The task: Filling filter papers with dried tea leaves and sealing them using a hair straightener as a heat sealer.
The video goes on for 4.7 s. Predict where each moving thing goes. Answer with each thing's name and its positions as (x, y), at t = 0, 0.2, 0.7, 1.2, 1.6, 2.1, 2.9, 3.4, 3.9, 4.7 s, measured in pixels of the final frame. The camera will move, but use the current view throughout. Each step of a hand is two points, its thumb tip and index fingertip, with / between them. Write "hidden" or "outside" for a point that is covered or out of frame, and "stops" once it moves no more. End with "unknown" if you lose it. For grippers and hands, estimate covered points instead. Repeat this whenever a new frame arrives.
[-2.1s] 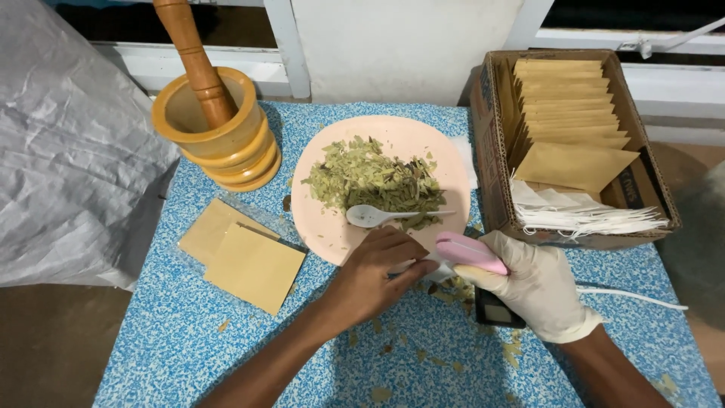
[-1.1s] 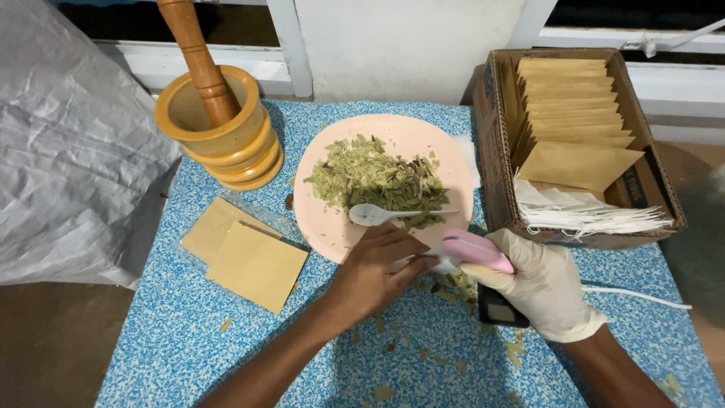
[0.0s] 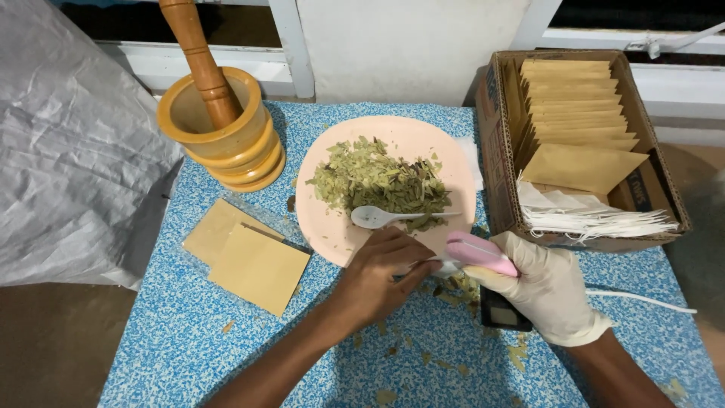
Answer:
right hand: (478, 275)/(485, 252) (479, 274)/(486, 247) (473, 275)/(477, 260) (473, 275)/(479, 262) (474, 276)/(481, 261) (473, 278)/(478, 259) (471, 278)/(473, 252) (471, 278)/(471, 254) (472, 277)/(470, 250) (475, 277)/(481, 256)

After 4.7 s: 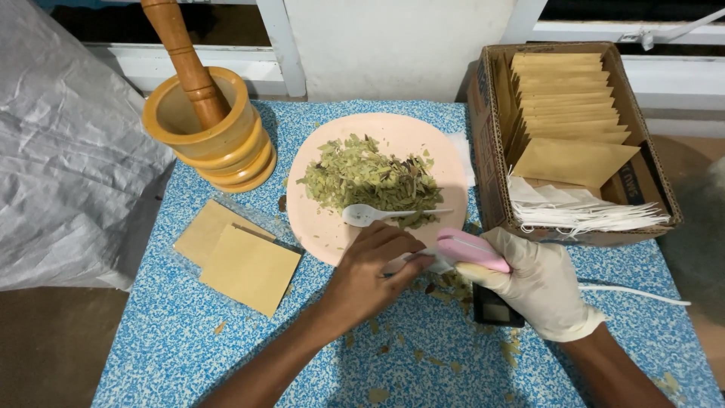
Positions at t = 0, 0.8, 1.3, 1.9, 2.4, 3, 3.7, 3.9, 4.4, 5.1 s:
right hand: (466, 273)/(472, 252) (464, 272)/(473, 252) (465, 269)/(481, 248) (464, 269)/(481, 251) (466, 270)/(483, 249) (459, 271)/(476, 250) (461, 270)/(473, 246) (465, 272)/(475, 253) (464, 273)/(493, 258) (464, 271)/(484, 259)

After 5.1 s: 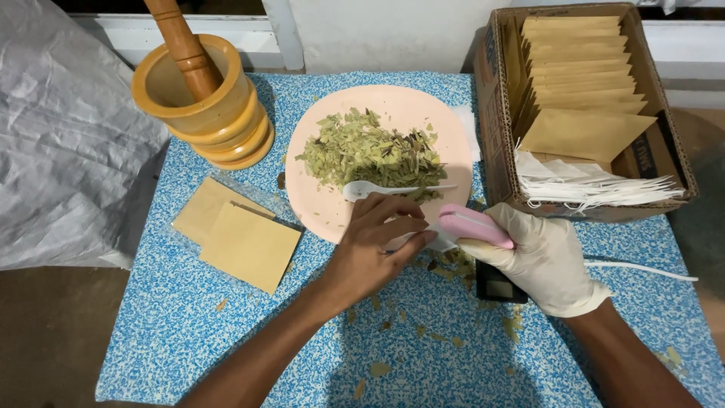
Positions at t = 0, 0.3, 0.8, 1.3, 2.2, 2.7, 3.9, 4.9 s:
right hand: (467, 249)/(489, 236) (468, 249)/(488, 235) (466, 251)/(495, 235) (469, 250)/(482, 238) (474, 251)/(476, 215) (466, 253)/(466, 224) (466, 250)/(475, 238) (465, 249)/(470, 234)

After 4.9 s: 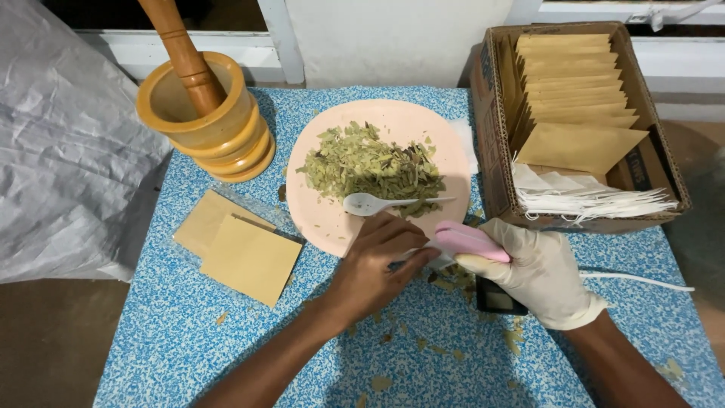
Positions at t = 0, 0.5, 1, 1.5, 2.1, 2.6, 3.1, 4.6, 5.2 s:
pink hair straightener: (479, 243) (479, 244) (478, 244) (474, 245) (536, 245) (607, 296) (601, 293) (624, 304) (624, 304)
white filter paper tea bag: (432, 252) (433, 256) (434, 257) (433, 261) (438, 245) (433, 238) (432, 239) (424, 240) (417, 230)
left hand: (434, 256)/(430, 248) (434, 258)/(431, 253) (433, 258)/(433, 247) (435, 261)/(435, 248) (428, 249)/(427, 231) (422, 243)/(421, 229) (423, 246)/(420, 230) (422, 248)/(426, 244) (409, 235)/(418, 230)
right hand: (464, 262)/(470, 247) (465, 263)/(463, 243) (465, 264)/(469, 247) (463, 266)/(481, 252) (515, 269)/(514, 206) (599, 270)/(599, 252) (558, 300)/(581, 230) (421, 239)/(428, 239) (417, 241)/(418, 228)

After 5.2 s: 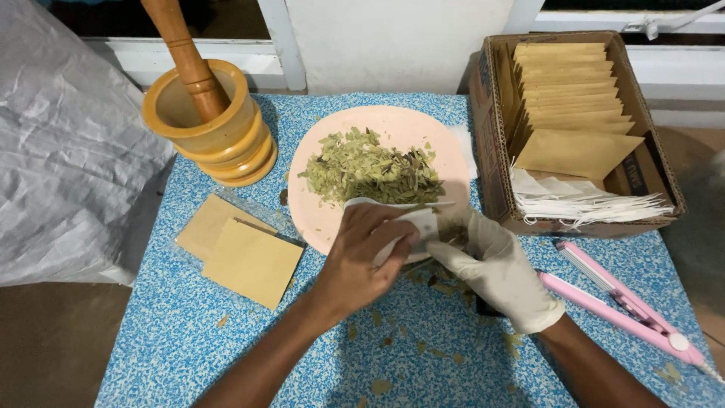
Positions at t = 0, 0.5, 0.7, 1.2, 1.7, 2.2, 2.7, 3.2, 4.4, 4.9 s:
white filter paper tea bag: (415, 232) (370, 192) (357, 183) (358, 184) (357, 183) (394, 221) (392, 216) (404, 226) (409, 230) (413, 234)
brown paper envelope: (253, 263) (253, 263) (253, 263) (253, 263) (362, 277) (423, 286) (420, 266) (412, 284) stops
left hand: (407, 237)/(416, 232) (367, 203)/(368, 201) (355, 195)/(358, 193) (355, 197)/(359, 194) (354, 196)/(356, 194) (408, 234)/(398, 226) (402, 226)/(401, 222) (416, 240)/(417, 235) (414, 245)/(414, 244) (419, 252)/(419, 249)
right hand: (415, 243)/(416, 230) (356, 280)/(362, 255) (346, 262)/(368, 267) (344, 256)/(350, 264) (392, 261)/(365, 249) (443, 252)/(421, 232) (442, 241)/(438, 228) (420, 255)/(420, 243) (421, 255)/(422, 245) (439, 248)/(455, 269)

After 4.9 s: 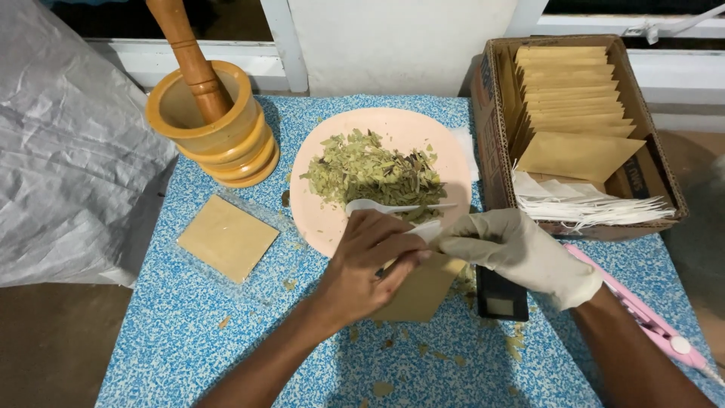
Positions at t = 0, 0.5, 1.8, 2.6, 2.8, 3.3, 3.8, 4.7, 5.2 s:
white filter paper tea bag: (417, 236) (425, 240) (425, 241) (422, 237) (425, 239) (341, 178) (376, 218) (375, 236) (376, 234)
brown paper envelope: (416, 286) (418, 293) (411, 297) (410, 296) (413, 296) (438, 185) (397, 198) (394, 200) (390, 196)
left hand: (423, 254)/(423, 252) (431, 263)/(429, 259) (432, 260)/(428, 257) (427, 252)/(427, 252) (430, 258)/(428, 253) (358, 195)/(351, 189) (411, 227)/(391, 224) (395, 222)/(396, 226) (399, 225)/(398, 231)
right hand: (443, 251)/(459, 271) (446, 267)/(447, 266) (448, 266)/(439, 262) (434, 264)/(476, 274) (441, 265)/(471, 272) (486, 203)/(478, 194) (414, 227)/(428, 230) (422, 220)/(423, 218) (416, 225)/(418, 217)

